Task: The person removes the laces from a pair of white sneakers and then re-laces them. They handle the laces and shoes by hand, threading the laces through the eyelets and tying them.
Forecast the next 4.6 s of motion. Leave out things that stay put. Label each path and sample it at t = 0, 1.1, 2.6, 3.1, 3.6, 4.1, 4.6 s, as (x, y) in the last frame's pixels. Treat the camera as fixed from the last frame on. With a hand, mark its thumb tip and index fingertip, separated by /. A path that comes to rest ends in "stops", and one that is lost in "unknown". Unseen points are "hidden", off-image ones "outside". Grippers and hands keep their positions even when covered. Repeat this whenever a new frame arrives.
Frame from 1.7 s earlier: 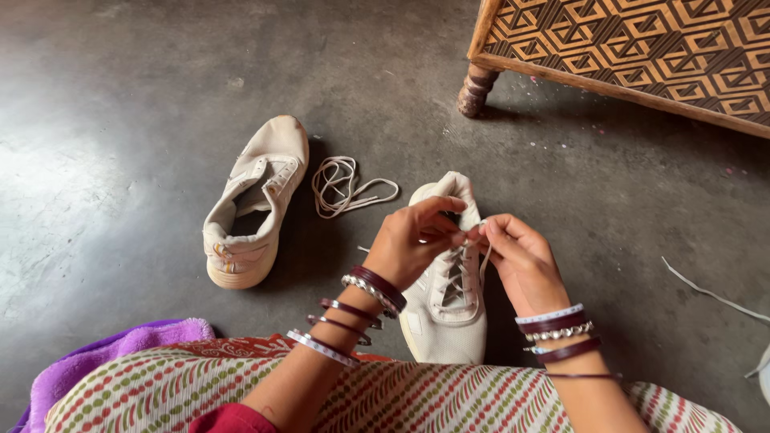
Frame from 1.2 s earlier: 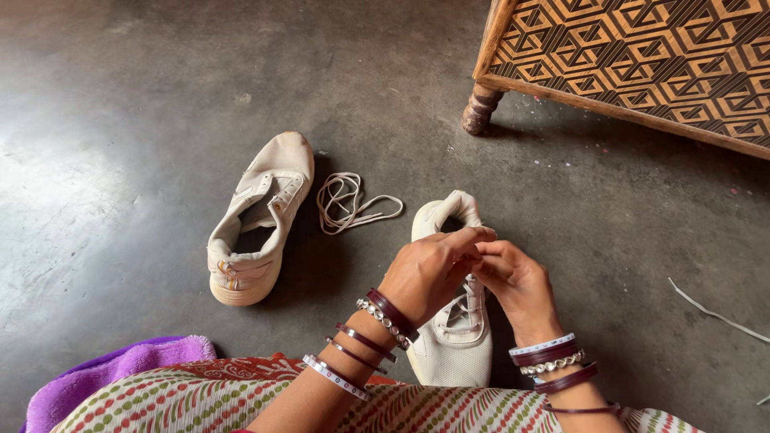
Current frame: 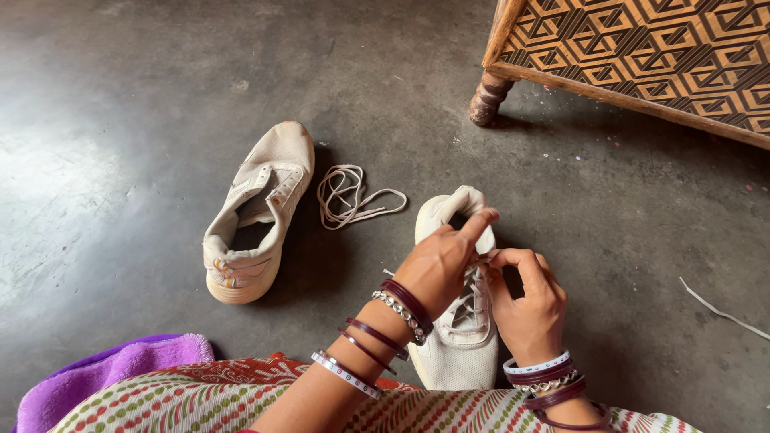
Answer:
white shoelace: (473, 277) (475, 277) (472, 295) (471, 296) (470, 297) (476, 279) (473, 280)
left hand: (475, 264)/(496, 212) (465, 252)/(473, 217) (482, 250)/(468, 226) (482, 247)/(468, 233) (480, 268)/(473, 238) (458, 230)/(452, 213) (437, 229)/(435, 215)
right hand: (490, 264)/(502, 260) (496, 277)/(505, 281) (479, 304)/(477, 307) (490, 300)/(483, 287) (483, 300)/(478, 288) (500, 300)/(500, 292) (498, 299)/(505, 299)

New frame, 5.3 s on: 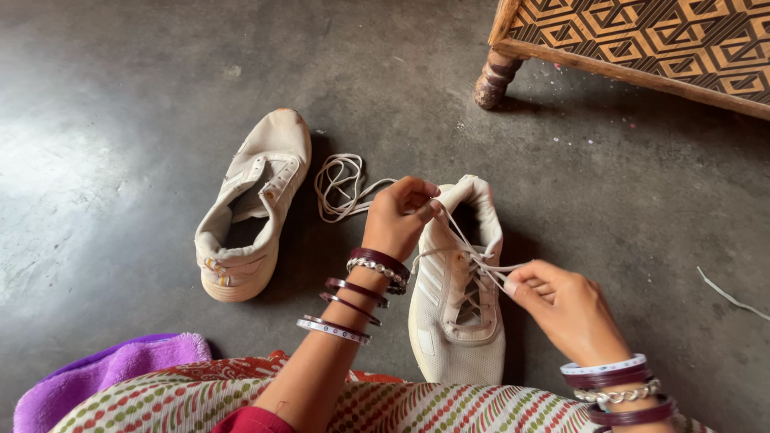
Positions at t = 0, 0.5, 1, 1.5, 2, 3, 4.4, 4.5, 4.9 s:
white sneaker: (458, 286) (466, 290) (461, 291) (457, 289) (457, 289) (481, 267) (471, 257) stops
white shoelace: (478, 262) (483, 266) (477, 268) (473, 286) (473, 286) hidden (482, 257) (483, 255) (479, 250)
left hand: (433, 207)/(434, 193) (473, 238)/(476, 217) (465, 234)/(461, 218) (473, 226)/(479, 208) (486, 236)/(474, 220) (533, 253)/(560, 240) (396, 262)/(397, 220) (402, 265)/(394, 221) (404, 267)/(394, 217)
right hand: (512, 283)/(512, 277) (512, 269)/(503, 240) (503, 269)/(503, 248) (506, 265)/(495, 242) (500, 261)/(499, 240) (509, 257)/(522, 248) (501, 263)/(487, 253) (502, 264)/(489, 251) (495, 255)/(486, 251)

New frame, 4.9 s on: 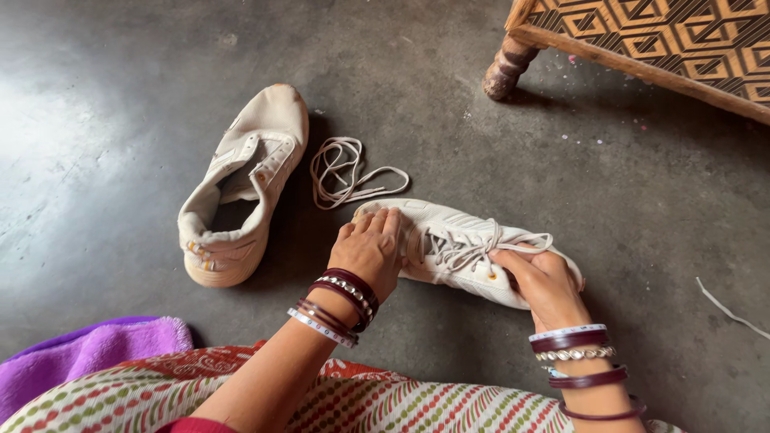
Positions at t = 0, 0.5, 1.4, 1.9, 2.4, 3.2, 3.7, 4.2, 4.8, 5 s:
white sneaker: (467, 253) (468, 247) (489, 221) (495, 218) (596, 200) (585, 195) stops
white sneaker: (243, 186) (243, 186) (243, 186) (243, 186) (243, 186) (269, 179) (272, 177) (436, 245) (434, 264) (434, 264)
white shoelace: (350, 174) (350, 174) (350, 174) (350, 174) (350, 174) (350, 174) (371, 180) (602, 193) (475, 210) (477, 204)
white shoelace: (479, 250) (491, 247) (514, 227) (528, 213) (625, 181) (599, 173) stops
left hand: (398, 263)/(390, 210) (388, 253)/(388, 197) (386, 216)/(399, 166) (412, 201)/(408, 156) (404, 207)/(409, 169) (246, 193)/(239, 158) (249, 168)/(252, 168) (405, 234)/(408, 231) (471, 247)/(477, 175) (455, 226)/(463, 183)
right hand: (495, 256)/(485, 251) (522, 256)/(508, 244) (535, 242)/(530, 230) (561, 232)/(553, 218) (624, 194)/(609, 178) (351, 215)/(341, 194) (394, 204)/(391, 193) (624, 184)/(630, 160) (491, 216)/(487, 198) (505, 210)/(502, 193)

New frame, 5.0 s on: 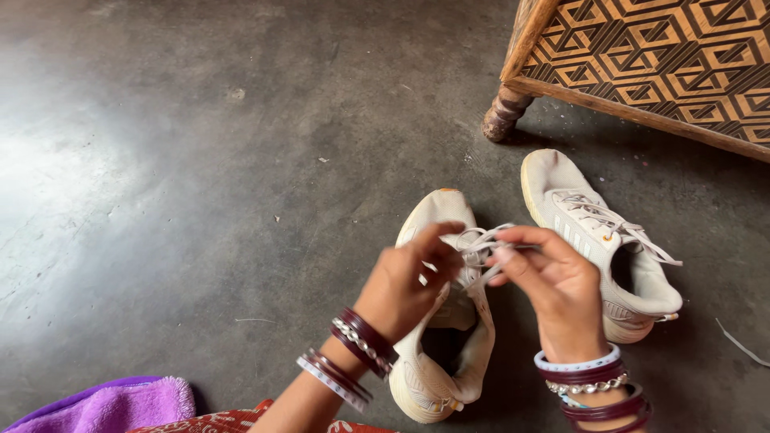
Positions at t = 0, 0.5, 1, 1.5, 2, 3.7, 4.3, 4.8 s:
white shoelace: (479, 249) (443, 213) (410, 210) (386, 251) (390, 256) (564, 152) (397, 234) (430, 234)
left hand: (458, 270)/(463, 227) (329, 194)/(333, 167) (291, 178)/(296, 158) (352, 236)/(372, 203) (383, 218)/(394, 199) (393, 215)/(402, 223) (398, 230)/(403, 223) (398, 231)/(408, 217)
right hand: (506, 254)/(502, 236) (563, 240)/(568, 230) (540, 251)/(549, 226) (517, 260)/(516, 249) (529, 253)/(526, 239) unknown

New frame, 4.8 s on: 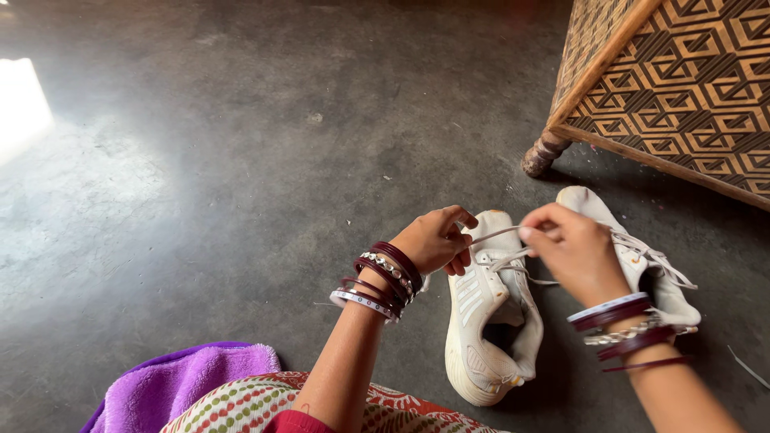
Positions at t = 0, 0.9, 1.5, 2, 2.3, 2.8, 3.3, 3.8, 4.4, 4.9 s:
white shoelace: (499, 241) (567, 191) (481, 239) (478, 245) (486, 247) (487, 247) (481, 255) (484, 257) (472, 246) (465, 255)
left hand: (468, 237)/(473, 229) (451, 214)/(456, 213) (467, 245)/(464, 228) (469, 238)/(479, 238) (467, 228)/(482, 240) (471, 246)/(477, 239) (473, 253)/(479, 239) (478, 253)/(476, 227) (462, 227)/(469, 226) (449, 243)/(457, 231)
right hand: (525, 236)/(527, 232) (649, 177)/(641, 182) (502, 253)/(490, 237) (487, 257)/(485, 252) (493, 260)/(494, 249) (497, 256)/(497, 245) (494, 264)/(486, 252) (487, 262)/(483, 251) (482, 256)/(482, 259) (479, 265)/(478, 267)

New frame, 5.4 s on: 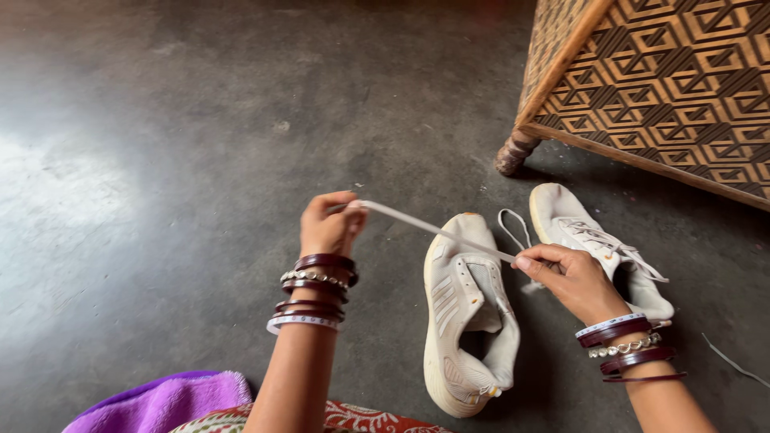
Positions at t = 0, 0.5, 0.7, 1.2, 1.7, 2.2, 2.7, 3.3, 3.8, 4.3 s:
white sneaker: (470, 314) (470, 314) (470, 314) (470, 314) (467, 312) (457, 323) (444, 323) (430, 326) stops
white shoelace: (436, 230) (473, 253) (459, 252) (437, 225) (418, 242) (442, 269) (438, 291) (454, 260) (454, 273) (465, 248)
left hand: (358, 201)/(354, 195) (464, 274)/(470, 241) (436, 254)/(444, 230) (351, 195)/(352, 182) (344, 186)/(342, 176) (406, 218)/(409, 211) (411, 256)/(416, 248) (332, 199)/(341, 186) (354, 202)/(366, 188) (463, 253)/(466, 238)
right hand: (520, 265)/(516, 264) (477, 265)/(476, 260) (481, 263)/(482, 263) (532, 271)/(530, 275) (490, 298)/(493, 314) (506, 309)/(501, 317) (462, 352)/(455, 359) (571, 332)/(573, 348) (561, 316)/(562, 310) (466, 258)/(461, 233)

